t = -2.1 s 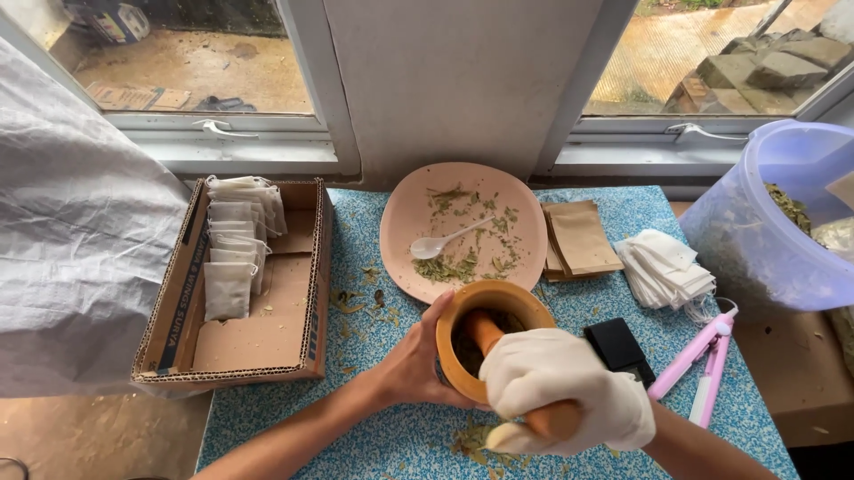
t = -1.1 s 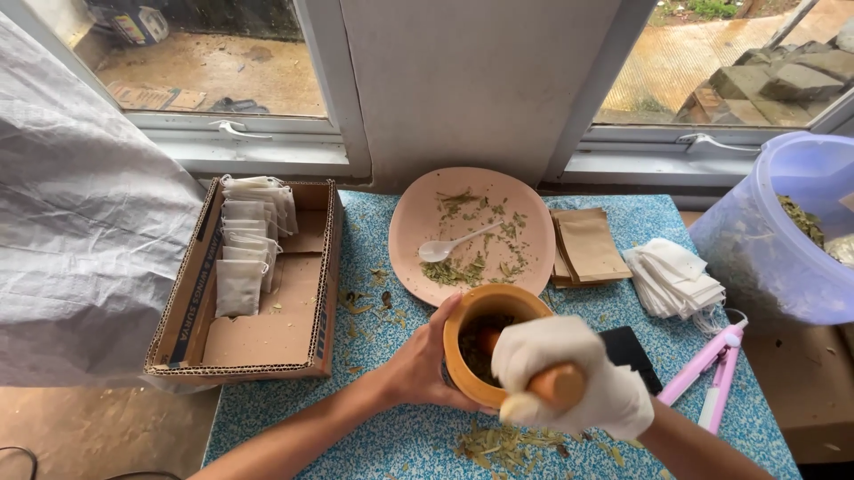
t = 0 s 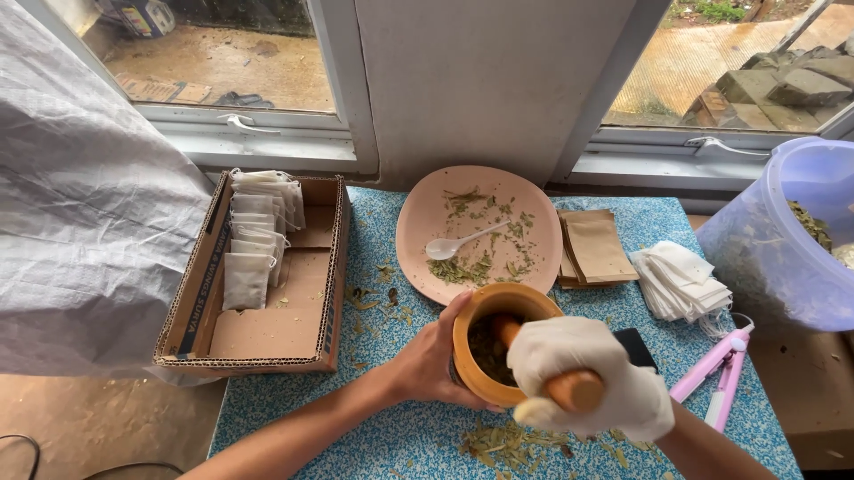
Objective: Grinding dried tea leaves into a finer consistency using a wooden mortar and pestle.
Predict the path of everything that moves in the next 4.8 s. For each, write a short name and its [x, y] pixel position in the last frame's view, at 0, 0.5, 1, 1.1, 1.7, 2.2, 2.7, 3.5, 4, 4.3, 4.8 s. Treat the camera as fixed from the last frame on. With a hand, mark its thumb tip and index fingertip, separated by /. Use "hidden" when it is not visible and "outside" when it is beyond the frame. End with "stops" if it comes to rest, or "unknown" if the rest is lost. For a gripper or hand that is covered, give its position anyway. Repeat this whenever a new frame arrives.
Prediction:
wooden pestle: [542, 360] [555, 342] [541, 339] [540, 338] [538, 370] [551, 362] [554, 339] [539, 343] [548, 336] [532, 373] [552, 329]
right hand: [514, 415]/[535, 402] [538, 342]/[554, 351] [522, 342]/[538, 344] [527, 347]/[535, 342] [511, 434]/[534, 411] [530, 427]/[540, 398] [576, 326]/[575, 335] [519, 348]/[532, 355] [539, 330]/[549, 337] [502, 433]/[525, 412] [546, 308]/[555, 319]

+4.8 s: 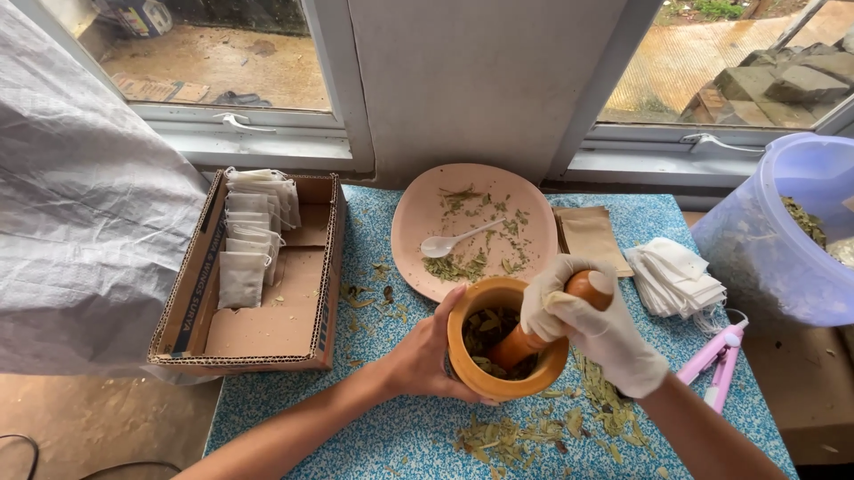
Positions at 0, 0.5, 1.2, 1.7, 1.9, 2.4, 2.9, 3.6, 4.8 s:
wooden pestle: [546, 324] [527, 356] [539, 369] [542, 334] [554, 327] [527, 358] [567, 338] [547, 331] [548, 340]
right hand: [540, 303]/[549, 314] [505, 416]/[517, 392] [510, 428]/[524, 405] [547, 324]/[539, 341] [565, 296]/[571, 312] [493, 396]/[515, 389] [561, 323]/[582, 340] [548, 320]/[551, 330] [533, 340]/[543, 343]

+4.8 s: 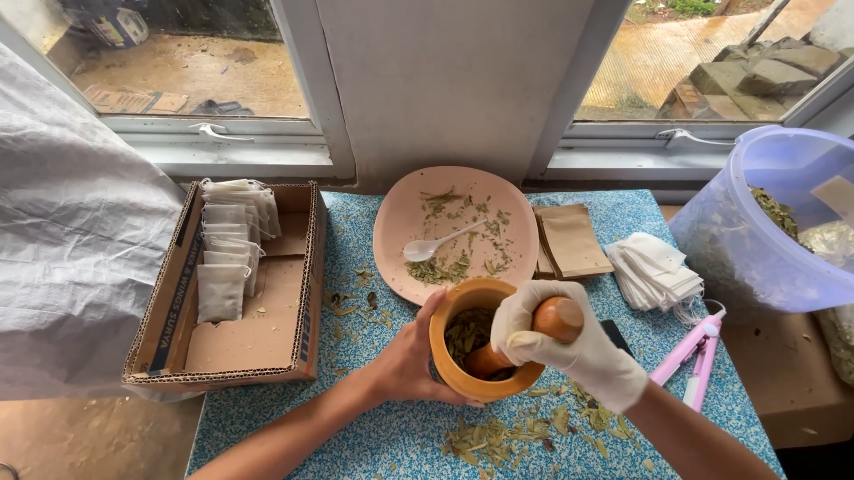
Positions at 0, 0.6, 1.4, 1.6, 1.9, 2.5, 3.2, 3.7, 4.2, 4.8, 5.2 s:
wooden pestle: [522, 341] [516, 342] [512, 348] [520, 327] [556, 333] [505, 373] [515, 344] [513, 342] [504, 342] [521, 326] [517, 336]
right hand: [505, 343]/[518, 345] [485, 370]/[506, 370] [475, 394]/[501, 387] [496, 328]/[511, 338] [562, 319]/[578, 334] [465, 421]/[482, 407] [482, 345]/[496, 347] [484, 370]/[504, 369] [473, 364]/[488, 364] [499, 326]/[513, 341] [487, 348]/[507, 355]

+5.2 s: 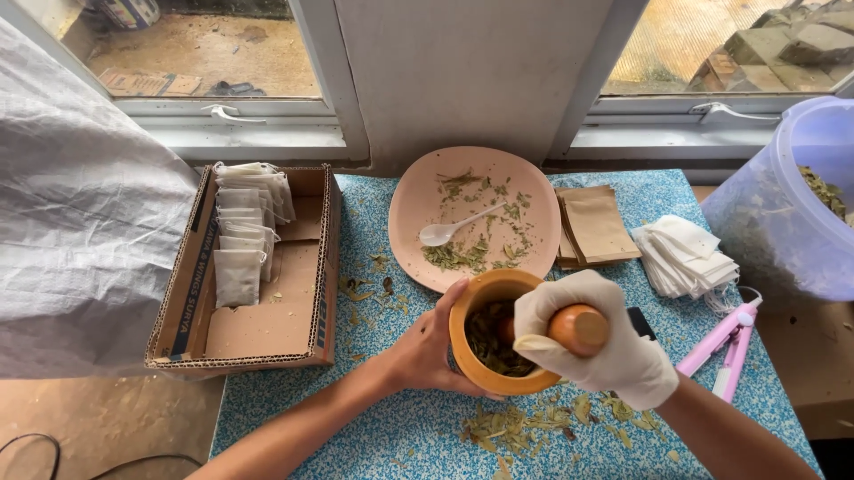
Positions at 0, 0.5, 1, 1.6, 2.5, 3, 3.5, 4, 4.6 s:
wooden pestle: [544, 329] [537, 336] [536, 361] [538, 349] [534, 348] [576, 359] [554, 321] [549, 360] [575, 332]
right hand: [512, 341]/[533, 349] [508, 359]/[523, 359] [502, 429]/[531, 405] [510, 379]/[537, 378] [510, 386]/[528, 375] [553, 430]/[563, 403] [544, 296]/[562, 309] [515, 428]/[536, 397] [619, 331]/[593, 329]

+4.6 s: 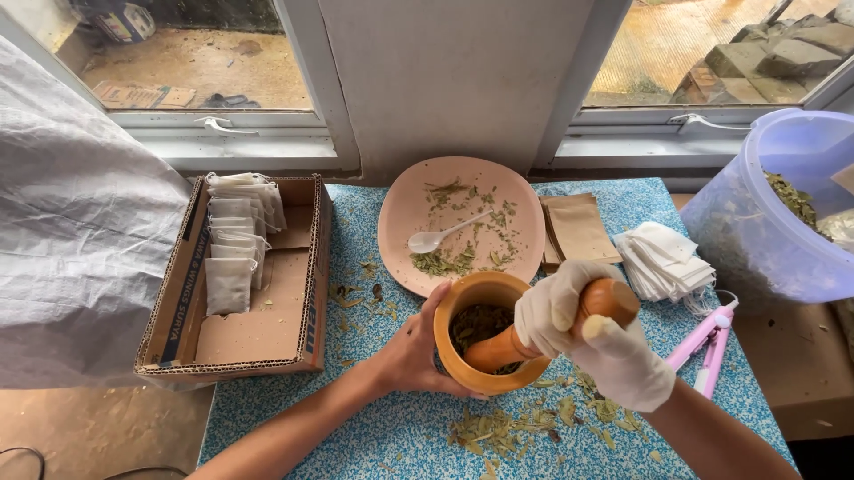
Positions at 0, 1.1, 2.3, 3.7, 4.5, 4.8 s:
wooden pestle: [547, 332] [518, 353] [502, 337] [512, 339] [526, 329] [510, 329]
right hand: [585, 329]/[566, 330] [494, 390]/[511, 378] [474, 415]/[493, 376] [479, 358]/[500, 360] [509, 357]/[519, 352] [478, 339]/[500, 347]

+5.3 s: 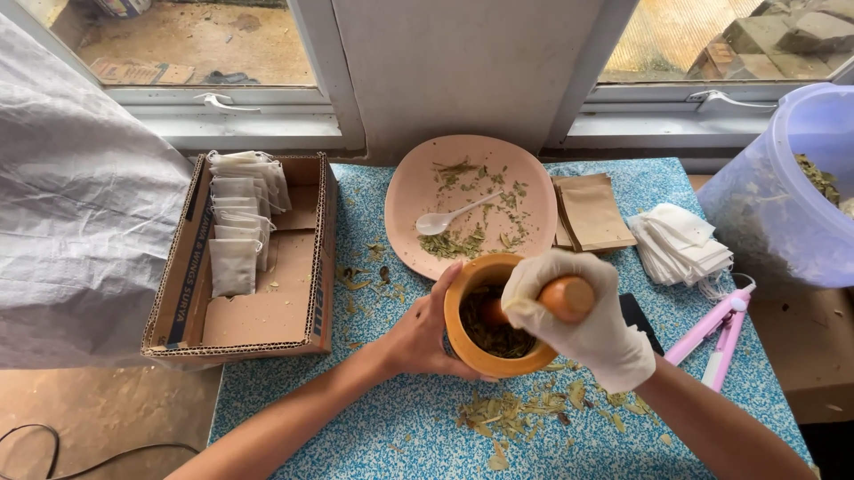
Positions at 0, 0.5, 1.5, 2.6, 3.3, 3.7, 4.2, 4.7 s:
wooden pestle: [531, 307] [533, 303] [530, 317] [549, 323] [531, 307] [530, 320] [535, 301] [528, 314]
right hand: [496, 308]/[523, 320] [507, 288]/[522, 306] [507, 320]/[516, 327] [522, 372]/[535, 359] [500, 326]/[525, 328] [493, 365]/[523, 358] [522, 295]/[539, 302] [514, 346]/[526, 337]

